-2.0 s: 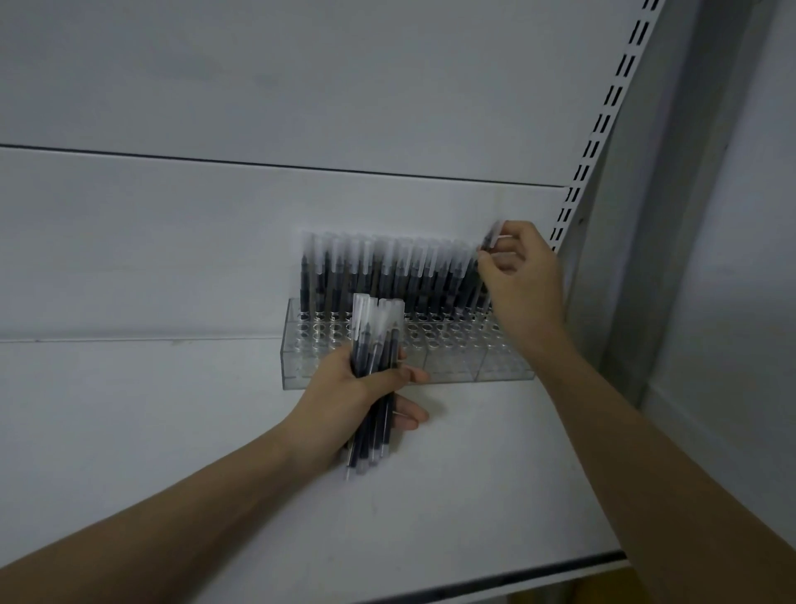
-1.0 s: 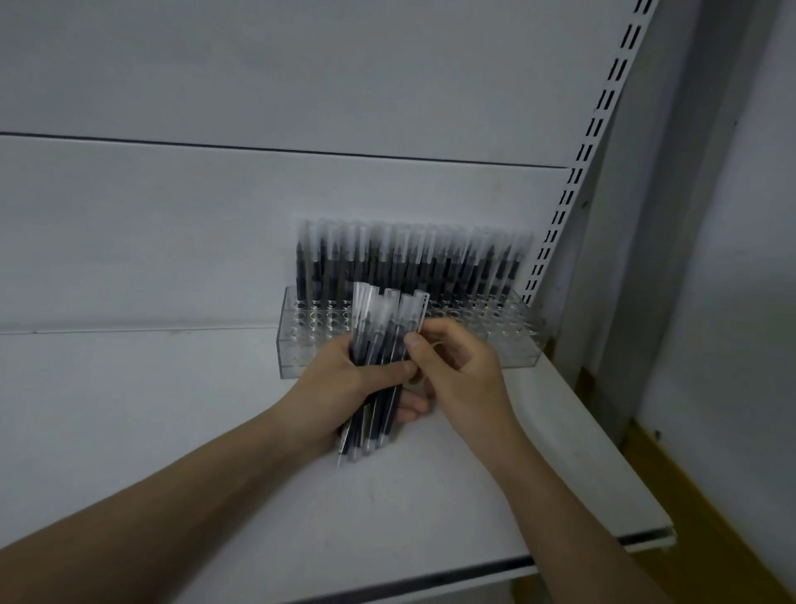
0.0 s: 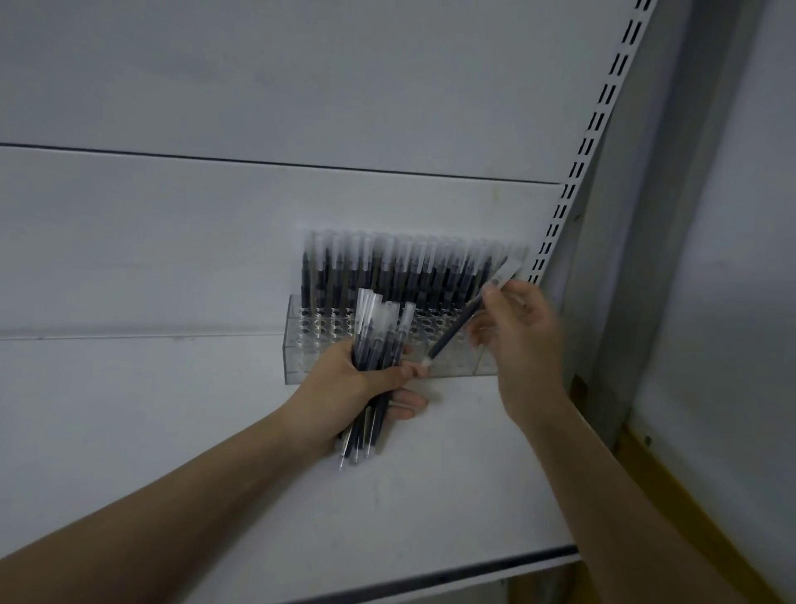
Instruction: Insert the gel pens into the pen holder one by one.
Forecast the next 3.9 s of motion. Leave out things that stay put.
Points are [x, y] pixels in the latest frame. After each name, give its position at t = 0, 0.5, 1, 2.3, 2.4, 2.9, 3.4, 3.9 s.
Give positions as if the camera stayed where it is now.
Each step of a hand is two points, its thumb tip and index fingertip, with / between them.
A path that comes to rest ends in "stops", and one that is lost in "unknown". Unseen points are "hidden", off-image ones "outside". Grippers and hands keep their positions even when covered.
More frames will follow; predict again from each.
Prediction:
bunch of black gel pens: [374, 375] [375, 371] [373, 370] [381, 389] [387, 389] [430, 316] [448, 337] [451, 344]
black gel pen: [470, 310] [491, 258] [482, 277] hidden hidden hidden hidden hidden
black gel pen: hidden hidden hidden [433, 361] [437, 361] [539, 276] [514, 260] [496, 281]
left hand: [414, 374]/[414, 358] [411, 369]/[410, 355] [407, 366]/[406, 350] [425, 392]/[433, 378] [428, 392]/[434, 381] [465, 301]/[458, 313] [476, 333]/[478, 325] [481, 348]/[472, 347]
right hand: [485, 289]/[482, 292] [496, 234]/[505, 232] [480, 272]/[490, 278] [452, 342]/[452, 345] [456, 339]/[457, 343] [549, 267]/[555, 259] [513, 247]/[523, 238] [494, 270]/[501, 265]

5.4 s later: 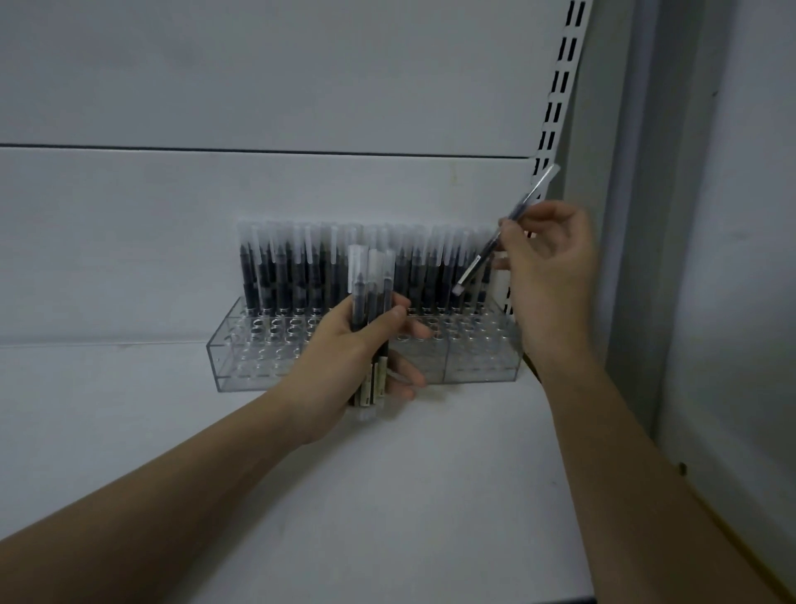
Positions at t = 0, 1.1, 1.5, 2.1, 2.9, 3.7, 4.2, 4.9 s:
bunch of black gel pens: [369, 330] [371, 321] [376, 323] [382, 337] [389, 330] [399, 340] [373, 320] [167, 239]
black gel pen: [505, 230] [483, 274] hidden hidden hidden hidden hidden hidden
black gel pen: hidden hidden [397, 313] [433, 284] [496, 259] [491, 277] hidden hidden
black gel pen: hidden hidden hidden hidden hidden hidden [395, 312] [394, 270]
left hand: [403, 308]/[408, 307] [400, 302]/[411, 294] [403, 296]/[413, 293] [414, 313]/[428, 312] [417, 321]/[434, 306] [429, 351]/[448, 328] [409, 310]/[430, 308] [194, 206]/[220, 211]
right hand: [504, 225]/[525, 213] [470, 284]/[481, 267] [432, 258]/[424, 266] [440, 250]/[444, 256] [495, 246]/[499, 245] [485, 269]/[489, 273] [416, 256]/[408, 261] [418, 240]/[415, 241]

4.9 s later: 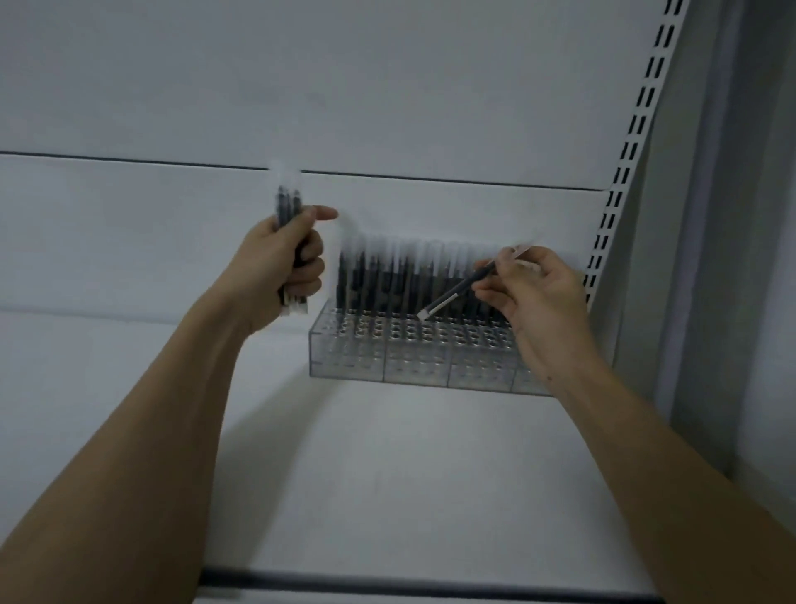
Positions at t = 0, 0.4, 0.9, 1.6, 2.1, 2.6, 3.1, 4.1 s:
bunch of black gel pens: [290, 240] [237, 243] [265, 234] [256, 246] [266, 253] [290, 268] [303, 279] [245, 240]
black gel pen: [475, 280] [345, 256] [346, 274] [345, 274] [339, 280] hidden hidden hidden
black gel pen: hidden hidden hidden [265, 236] [278, 243] [317, 253] [346, 253] [366, 245]
left hand: [314, 215]/[332, 221] [238, 216]/[260, 214] [264, 201]/[281, 208] [262, 221]/[283, 215] [279, 227]/[301, 223] [315, 248]/[338, 257] [330, 270]/[349, 276] [255, 222]/[274, 221]
right hand: [500, 254]/[496, 256] [349, 234]/[349, 231] [342, 260]/[355, 266] [338, 256]/[347, 257] [327, 272]/[340, 287] [335, 228]/[340, 227] [359, 226]/[361, 209] [372, 234]/[391, 181]

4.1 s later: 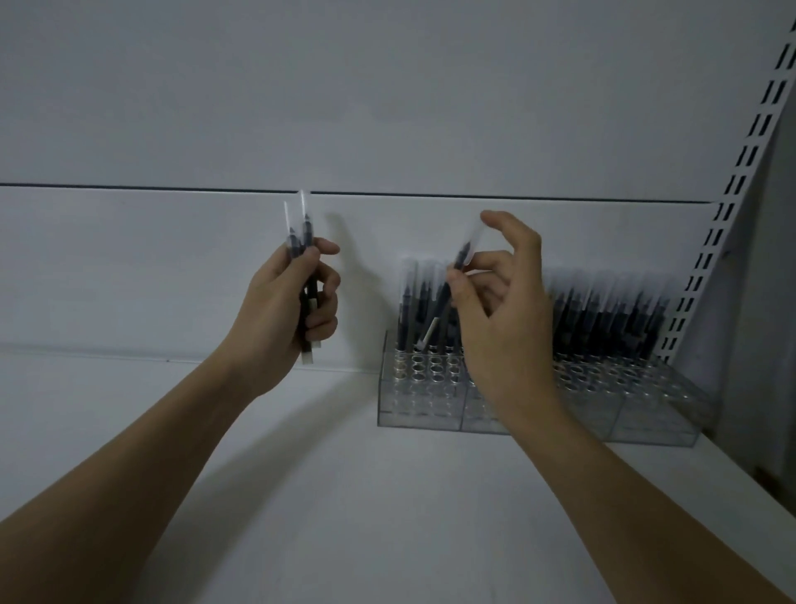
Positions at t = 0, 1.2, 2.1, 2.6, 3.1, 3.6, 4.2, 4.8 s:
bunch of black gel pens: [305, 276] [371, 318] hidden hidden hidden hidden hidden hidden
black gel pen: hidden [400, 297] [472, 276] hidden hidden hidden hidden hidden
black gel pen: hidden hidden [324, 296] [340, 293] [392, 323] [473, 275] [473, 290] [457, 306]
left hand: [315, 255]/[337, 254] [401, 316]/[417, 321] [344, 260]/[350, 266] [345, 273]/[370, 274] [404, 313]/[413, 317] [359, 283]/[376, 292] [361, 381]/[364, 371] [367, 370]/[360, 371]
right hand: [454, 269]/[485, 209] [420, 272]/[440, 234] [489, 247]/[509, 210] [437, 296]/[436, 263] [416, 270]/[438, 239] [502, 225]/[518, 202] [479, 246]/[485, 230] [457, 289]/[461, 282]

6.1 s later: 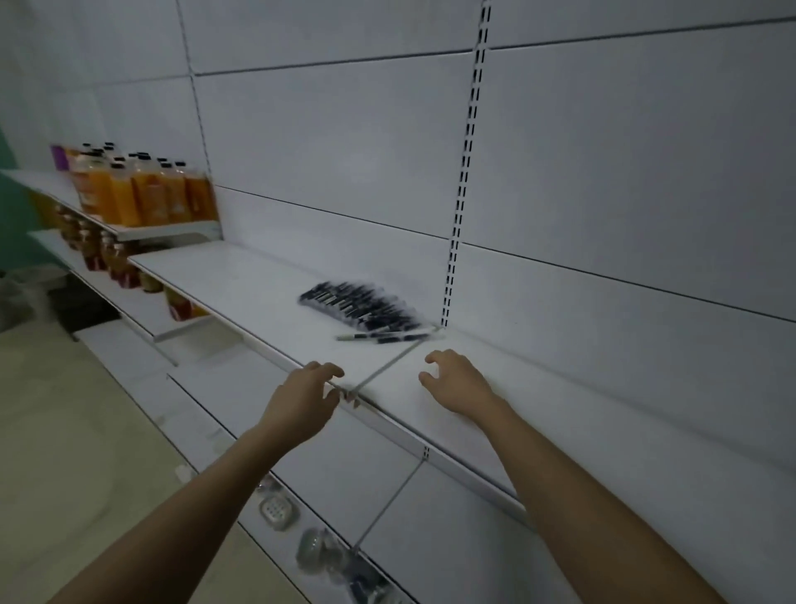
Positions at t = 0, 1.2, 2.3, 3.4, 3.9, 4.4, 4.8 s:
bunch of black gel pens: [396, 324] [400, 317] [398, 303] [727, 487] outside outside outside
left hand: [336, 390]/[342, 374] [415, 325]/[398, 314] [407, 308]/[413, 305] [769, 498]/[740, 485] outside outside outside
right hand: [421, 371]/[427, 359] [451, 344]/[456, 335] [383, 285]/[387, 267] outside outside outside outside

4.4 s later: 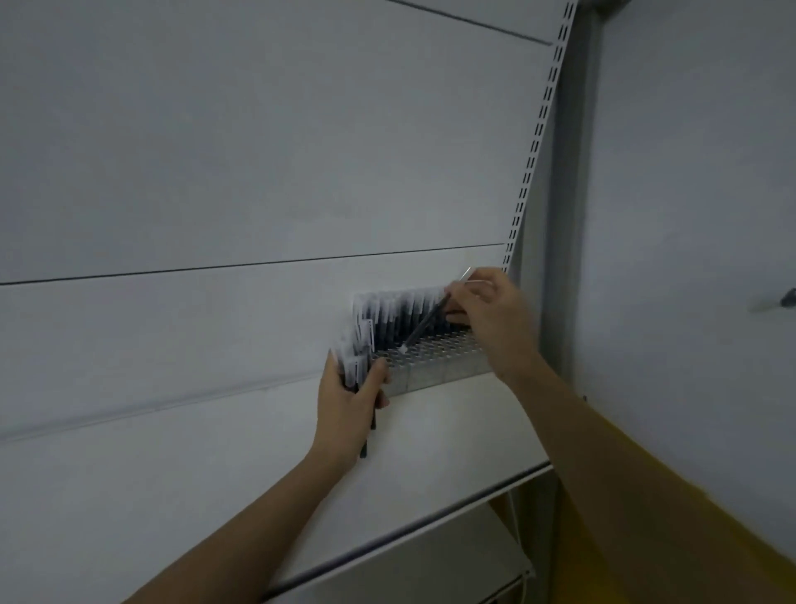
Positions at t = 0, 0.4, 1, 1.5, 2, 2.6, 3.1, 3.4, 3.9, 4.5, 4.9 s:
bunch of black gel pens: [359, 384] [376, 386] [398, 403] [416, 405] [409, 407] [397, 406] [403, 406] [403, 407] [410, 412] [399, 409] [399, 407]
black gel pen: [435, 311] [420, 302] hidden hidden hidden hidden hidden hidden hidden hidden hidden
black gel pen: hidden hidden hidden hidden [427, 372] [428, 311] [418, 321] hidden hidden hidden hidden
black gel pen: hidden hidden hidden hidden hidden hidden hidden hidden [429, 394] [441, 343] [435, 308]
left hand: [379, 360]/[371, 363] [396, 370]/[385, 382] [409, 379]/[410, 381] [434, 391]/[431, 398] [427, 380]/[424, 379] [408, 377]/[405, 381] [415, 377]/[412, 385] [415, 379]/[416, 390] [429, 386]/[432, 389] [414, 381]/[414, 384] [409, 375]/[407, 398]
right hand: [453, 285]/[461, 280] [416, 288]/[421, 282] [425, 330]/[424, 334] [426, 377]/[424, 377] [431, 358]/[429, 350] [426, 297]/[434, 290] [410, 320]/[417, 318] [424, 332]/[426, 326] [429, 369]/[424, 372] [446, 329]/[445, 325] [436, 294]/[442, 293]

